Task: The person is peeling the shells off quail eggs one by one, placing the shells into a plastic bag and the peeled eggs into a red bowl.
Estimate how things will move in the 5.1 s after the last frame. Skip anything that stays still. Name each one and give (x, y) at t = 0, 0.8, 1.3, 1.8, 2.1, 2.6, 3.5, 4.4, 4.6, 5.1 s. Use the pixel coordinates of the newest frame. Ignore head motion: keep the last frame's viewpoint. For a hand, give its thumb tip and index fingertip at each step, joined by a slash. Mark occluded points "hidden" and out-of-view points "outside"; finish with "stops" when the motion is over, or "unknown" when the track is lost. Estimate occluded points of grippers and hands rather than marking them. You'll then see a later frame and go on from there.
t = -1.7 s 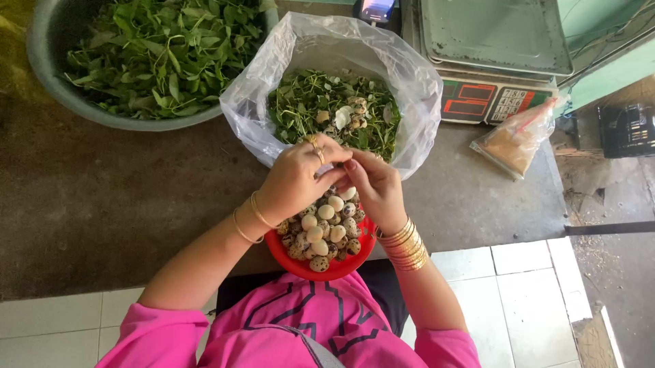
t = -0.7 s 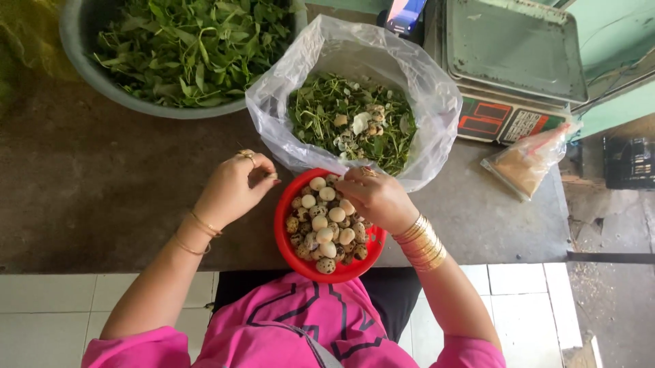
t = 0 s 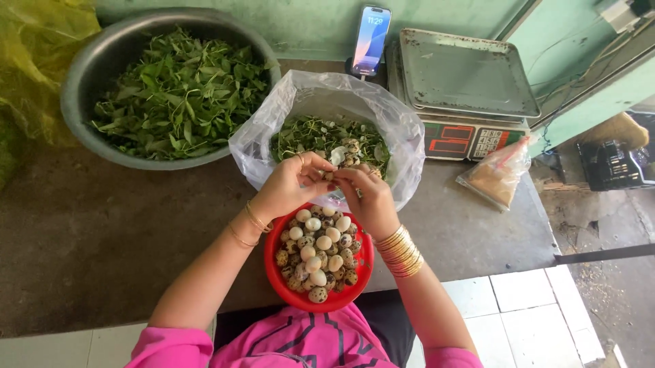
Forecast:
quail egg: (329, 176) (333, 167) (337, 168) (330, 162) (333, 164) (328, 161) (333, 169) (320, 154) (323, 166) (288, 230)
left hand: (335, 188)/(334, 167) (337, 179)/(333, 159) (337, 179)/(334, 155) (334, 170)/(324, 154) (338, 175)/(329, 157) (335, 171)/(334, 149) (337, 172)/(339, 157) (318, 152)/(318, 141) (320, 163)/(321, 152) (287, 236)/(292, 223)
right hand: (340, 177)/(334, 174) (342, 170)/(338, 158) (353, 158)/(346, 154) (335, 161)/(332, 151) (348, 161)/(336, 155) (355, 151)/(346, 145) (367, 152)/(353, 154) (367, 148)/(357, 148) (362, 144)/(360, 139) (352, 253)/(351, 244)

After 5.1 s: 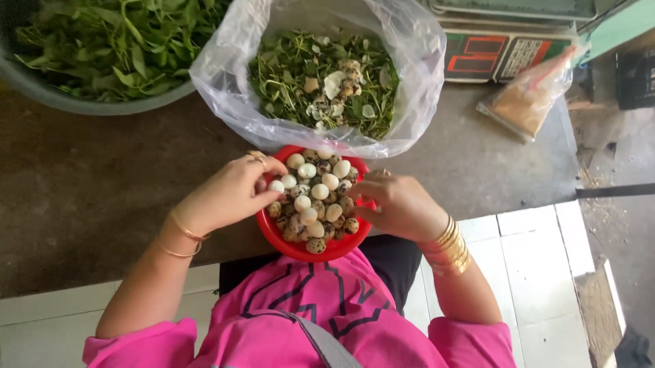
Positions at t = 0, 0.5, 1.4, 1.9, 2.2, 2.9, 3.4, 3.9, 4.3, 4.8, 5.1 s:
quail egg: hidden (349, 196) (324, 142) (321, 125) (324, 127) (327, 109) (318, 100) (328, 107) (327, 118) (326, 101) (327, 97)
left hand: (277, 193)/(281, 177) (325, 184)/(330, 168) (328, 153)/(329, 124) (321, 132)/(326, 116) (320, 135)/(326, 121) (332, 124)/(333, 99) (328, 115)/(325, 85) (333, 122)/(330, 82) (328, 123)/(337, 106) (327, 91)/(325, 83) (327, 95)/(326, 82)
right hand: (353, 209)/(351, 198) (354, 199)/(351, 196) (357, 117)/(351, 120) (337, 123)/(331, 116) (339, 120)/(336, 121) (346, 103)/(338, 107) (341, 100)/(332, 94) (348, 98)/(339, 105) (354, 87)/(346, 88) (340, 93)/(330, 89) (350, 92)/(337, 97)

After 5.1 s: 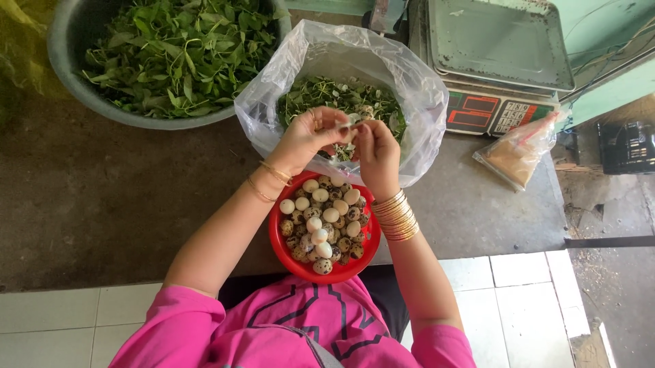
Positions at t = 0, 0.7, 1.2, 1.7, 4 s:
quail egg: (346, 131) (347, 125) (347, 132) (327, 190) hidden
left hand: (347, 129)/(346, 119) (347, 138)/(352, 112) (351, 133)/(351, 114) (335, 191)/(343, 180) unknown
right hand: (366, 128)/(355, 132) (358, 131)/(354, 125) (365, 126)/(360, 128) (379, 152)/(373, 149) (359, 159)/(355, 153)

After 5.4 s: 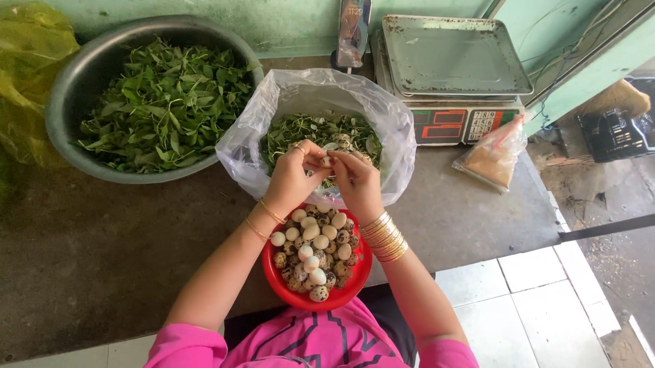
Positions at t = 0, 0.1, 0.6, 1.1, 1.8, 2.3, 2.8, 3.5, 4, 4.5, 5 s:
quail egg: (326, 160) (327, 161) (325, 157) (326, 158) (325, 155) (325, 159) (324, 157) (313, 150) (308, 218) (311, 229) (299, 227)
quail egg: hidden hidden hidden hidden hidden hidden hidden hidden hidden (349, 239) (334, 203)
left hand: (334, 171)/(326, 155) (334, 171)/(326, 156) (332, 168)/(327, 142) (331, 167)/(328, 145) (322, 154)/(324, 149) (322, 157)/(324, 149) (320, 156)/(325, 143) (306, 146)/(321, 140) (321, 227)/(322, 224) (307, 224)/(314, 218) (334, 210)/(334, 197)
right hand: (335, 161)/(329, 154) (339, 158)/(330, 154) (335, 161)/(328, 149) (344, 154)/(333, 149) (327, 161)/(326, 146) (339, 157)/(328, 147) (344, 153)/(338, 151) (350, 147)/(343, 140) (349, 205)/(345, 202) (341, 244)/(352, 237) (335, 212)/(339, 197)

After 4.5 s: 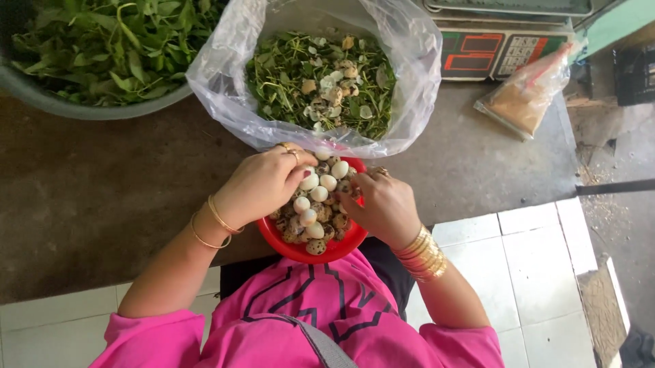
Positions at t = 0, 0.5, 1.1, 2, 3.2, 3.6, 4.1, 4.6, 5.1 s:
quail egg: (308, 179) (294, 177) (276, 175) stops
quail egg: (351, 189) (327, 155) (311, 127) (316, 112) (323, 109) (318, 94) (322, 110) (315, 93) (314, 96)
left hand: (304, 173)/(313, 166) (337, 160)/(337, 144) (332, 138)/(330, 111) (328, 123)/(329, 93) (335, 120)/(326, 88) (321, 87)/(322, 79) (321, 100)/(328, 91) (319, 84)/(317, 76) (322, 92)/(319, 84)
right hand: (343, 195)/(355, 188) (338, 161)/(343, 143) (335, 117)/(335, 114) (345, 101)/(335, 98) (349, 93)/(338, 92) (338, 90)/(331, 81) (355, 81)/(347, 80) (329, 90)/(321, 75) (342, 83)/(328, 78)

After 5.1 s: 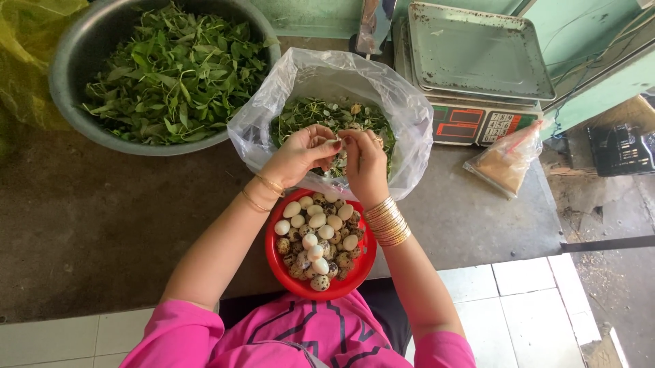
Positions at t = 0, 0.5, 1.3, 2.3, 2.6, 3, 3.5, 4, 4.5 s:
quail egg: (336, 144) (335, 139) (324, 146) (305, 218) (298, 244) stops
quail egg: hidden hidden hidden (359, 229) (355, 193) (341, 167) (341, 162) (334, 153) (340, 157)
left hand: (336, 144)/(334, 137) (334, 134)/(334, 131) (326, 144)/(330, 130) (324, 216)/(329, 205) (352, 195)/(353, 188) (342, 163)/(340, 156) (344, 171)/(345, 152) (342, 165)/(337, 144) (345, 168)/(344, 146)
right hand: (353, 138)/(342, 133) (341, 141)/(336, 133) (367, 136)/(361, 130) (362, 235)/(366, 226) (358, 201)/(360, 192) (348, 172)/(342, 164) (358, 154)/(355, 155) (348, 156)/(344, 148) (358, 153)/(350, 155)

